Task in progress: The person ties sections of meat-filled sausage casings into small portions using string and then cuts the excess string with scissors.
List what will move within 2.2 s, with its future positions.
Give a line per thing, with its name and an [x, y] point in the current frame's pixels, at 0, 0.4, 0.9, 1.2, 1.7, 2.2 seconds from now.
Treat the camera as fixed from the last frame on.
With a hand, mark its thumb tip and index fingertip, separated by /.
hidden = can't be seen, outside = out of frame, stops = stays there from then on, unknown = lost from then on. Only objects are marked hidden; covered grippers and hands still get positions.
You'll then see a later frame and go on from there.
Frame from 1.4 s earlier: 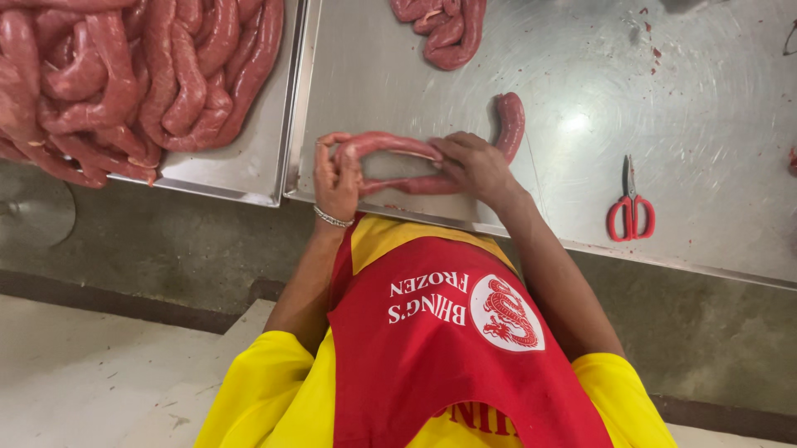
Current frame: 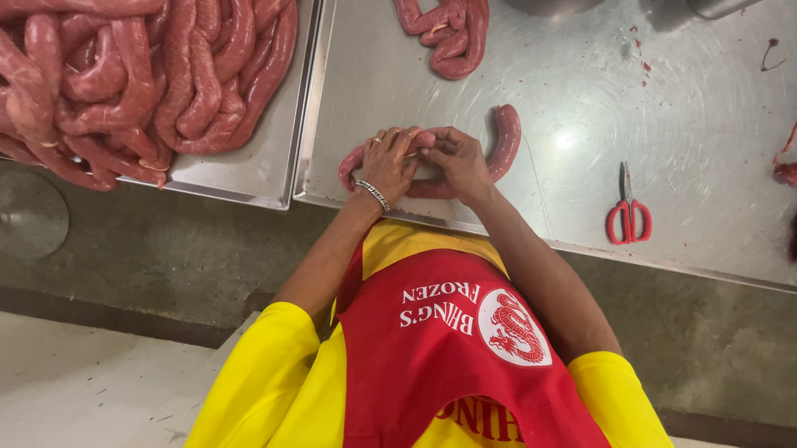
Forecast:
left hand: [413, 161]/[417, 129] [411, 164]/[405, 135] [412, 159]/[413, 137] [410, 159]/[406, 139] [421, 162]/[424, 150] [403, 144]/[403, 138]
right hand: [424, 151]/[421, 136] [437, 154]/[430, 137] [435, 155]/[429, 147] [426, 159]/[432, 166] [432, 158]/[434, 152] [435, 127]/[437, 120]

